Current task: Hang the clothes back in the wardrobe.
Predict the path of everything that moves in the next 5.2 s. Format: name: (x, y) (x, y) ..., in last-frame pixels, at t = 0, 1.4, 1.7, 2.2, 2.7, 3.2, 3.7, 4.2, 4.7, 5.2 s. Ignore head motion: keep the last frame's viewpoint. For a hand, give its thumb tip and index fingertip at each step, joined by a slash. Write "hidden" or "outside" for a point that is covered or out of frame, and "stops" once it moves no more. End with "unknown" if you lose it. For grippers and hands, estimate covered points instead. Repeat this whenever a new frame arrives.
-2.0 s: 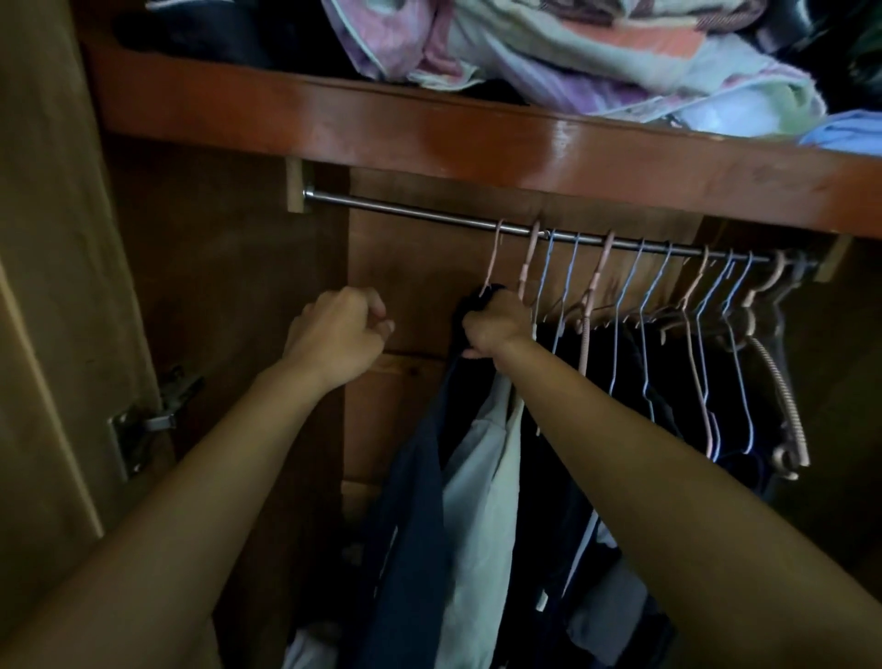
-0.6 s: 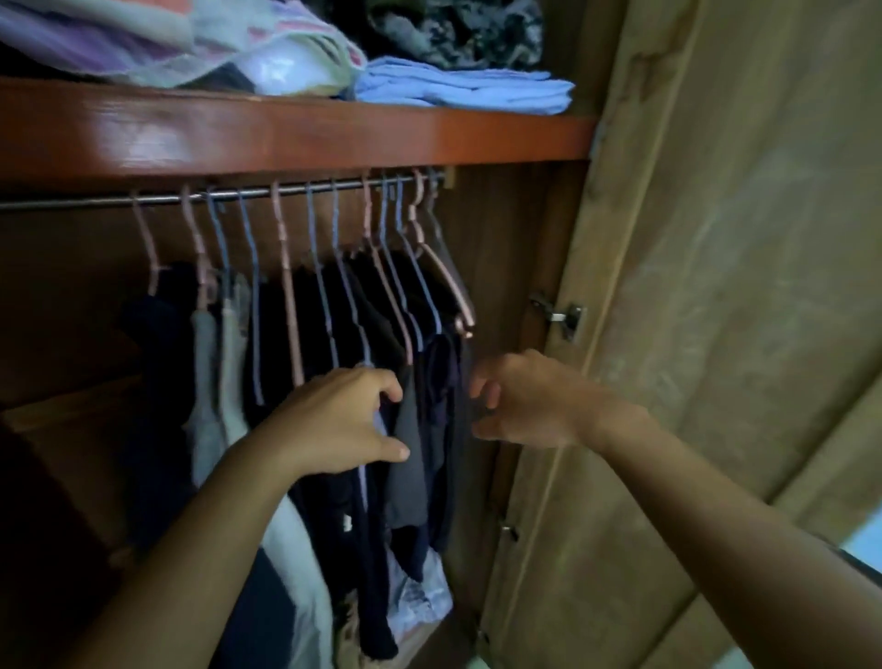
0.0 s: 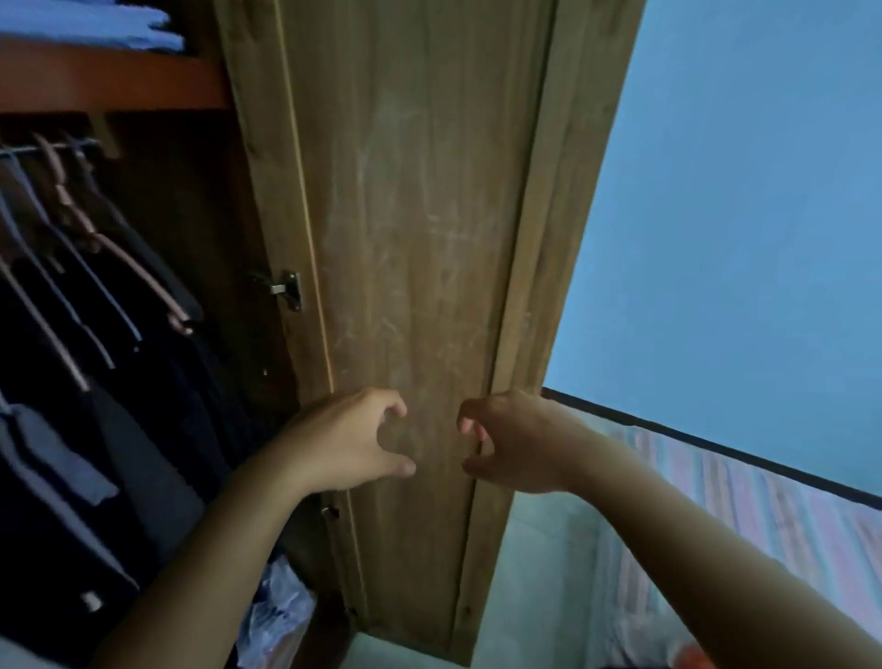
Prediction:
orange T-shirt on clear hanger: hidden outside outside outside outside outside outside outside (741, 580) (585, 529)
left hand: (422, 461)/(411, 400) (755, 622)/(757, 583) outside outside outside outside outside outside (738, 450)/(758, 440) (556, 372)/(577, 352)
right hand: (464, 454)/(455, 421) outside outside outside outside outside outside outside outside (760, 427)/(747, 423)

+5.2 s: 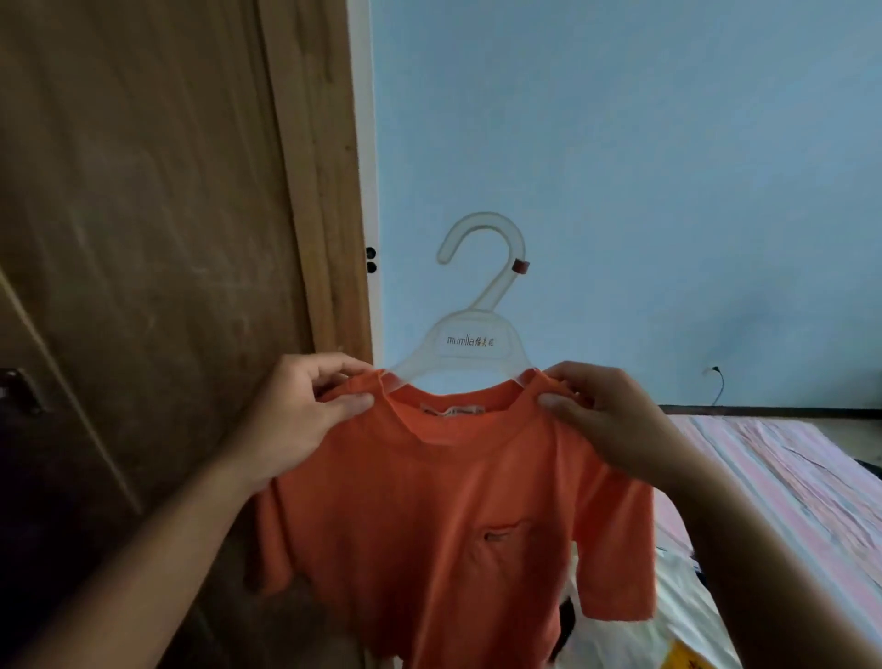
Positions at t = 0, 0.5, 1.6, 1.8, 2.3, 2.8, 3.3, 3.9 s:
orange T-shirt on clear hanger: (448, 531) (324, 575) outside outside hidden hidden hidden hidden
left hand: (371, 400)/(385, 376) (174, 440)/(181, 385) unknown
right hand: (538, 397)/(529, 397) (378, 376)/(375, 381) outside outside unknown

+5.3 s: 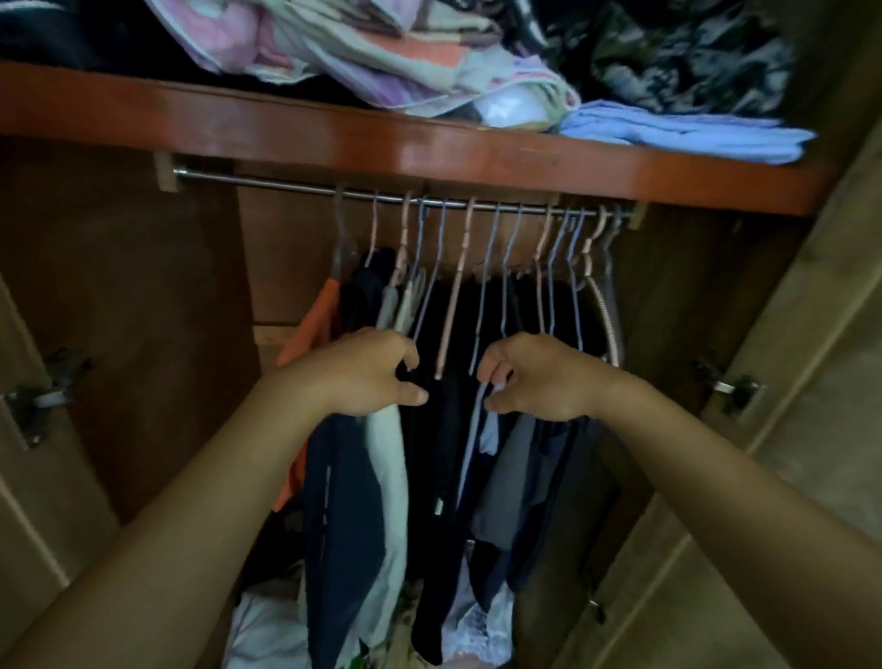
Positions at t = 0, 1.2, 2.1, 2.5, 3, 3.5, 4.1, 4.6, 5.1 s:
left hand: (429, 392)/(419, 361) outside unknown
right hand: (482, 404)/(477, 379) outside unknown

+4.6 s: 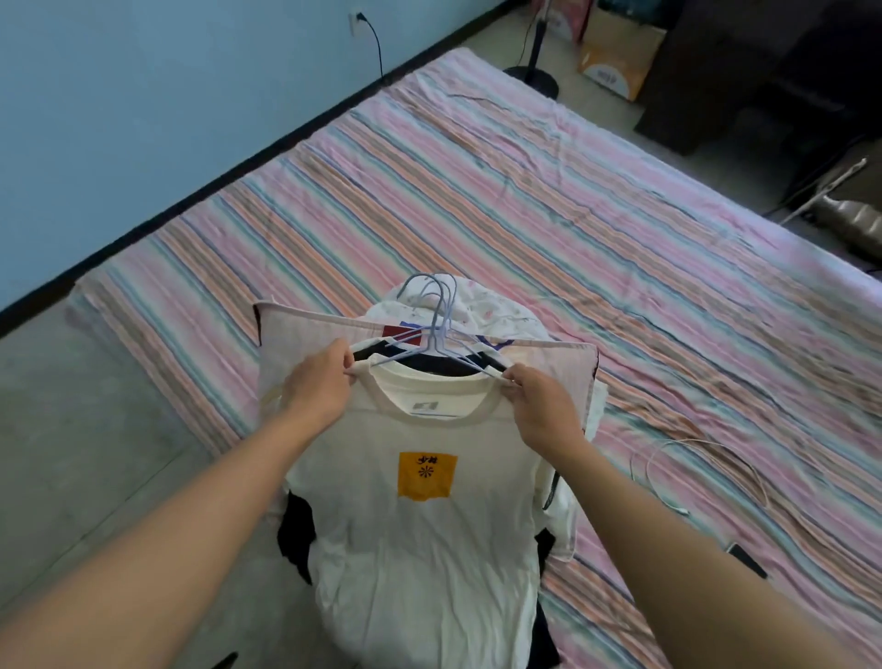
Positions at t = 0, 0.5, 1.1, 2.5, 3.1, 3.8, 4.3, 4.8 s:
white T-shirt with yellow patch on hanger: (425, 517) (395, 574) outside hidden hidden hidden hidden hidden
left hand: (351, 367)/(347, 366) (219, 459)/(209, 447) unknown
right hand: (509, 384)/(504, 388) (480, 419)/(471, 432) unknown

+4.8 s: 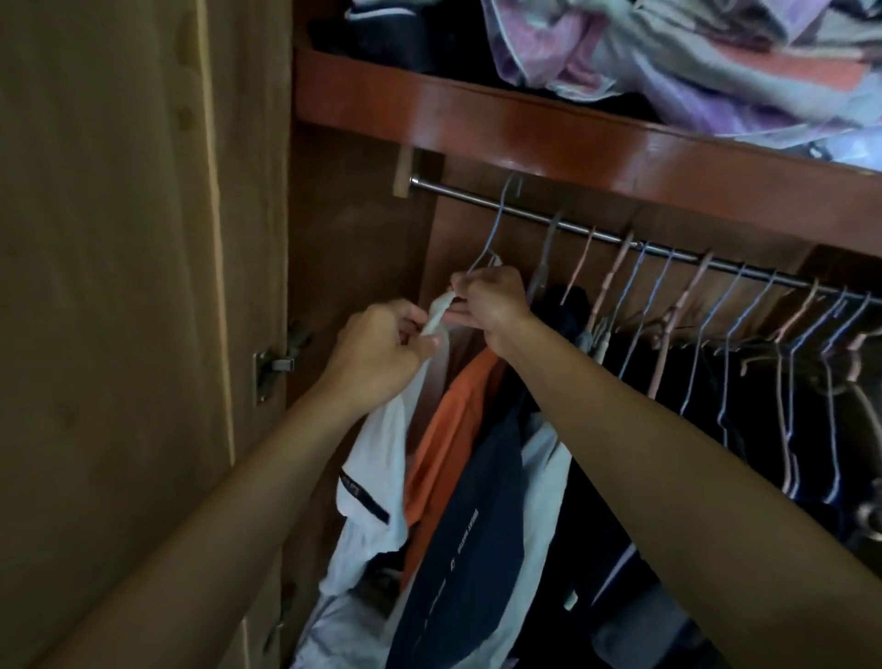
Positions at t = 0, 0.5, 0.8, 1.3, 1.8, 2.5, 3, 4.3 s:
white T-shirt with yellow patch on hanger: (379, 469) (411, 446) (407, 464) (430, 494) (430, 494) hidden hidden hidden
left hand: (439, 334)/(434, 318) (439, 350)/(450, 340) (450, 348)/(452, 335) (518, 350)/(513, 320) (616, 462)/(620, 401) outside unknown
right hand: (456, 283)/(452, 283) (483, 291)/(478, 292) (480, 303)/(485, 308) (538, 347)/(543, 351) (691, 473)/(669, 449) outside unknown

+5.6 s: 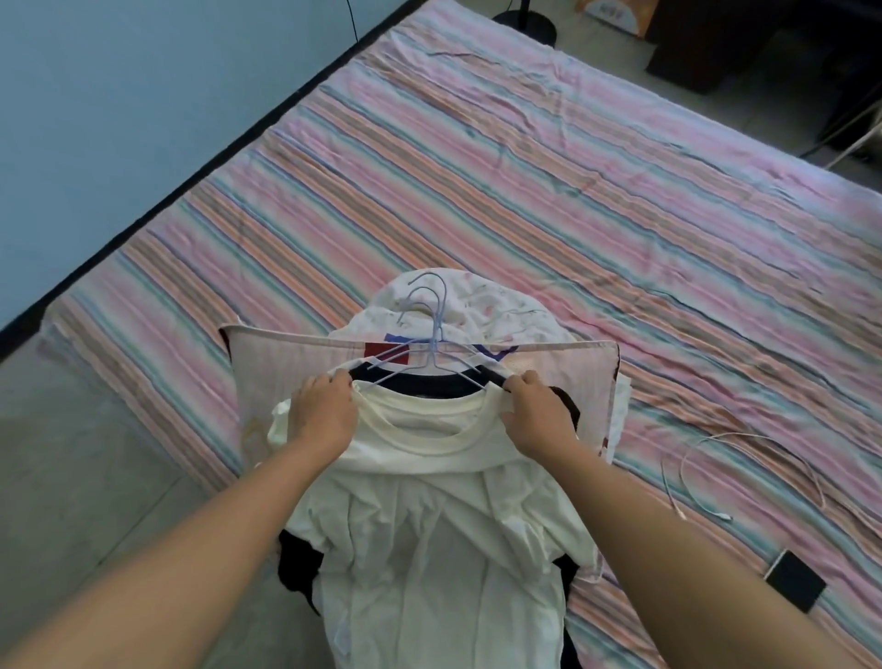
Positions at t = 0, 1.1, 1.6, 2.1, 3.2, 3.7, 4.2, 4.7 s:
left hand: (346, 394)/(345, 383) (112, 576)/(127, 556) unknown
right hand: (509, 404)/(508, 391) (418, 517)/(436, 572) unknown

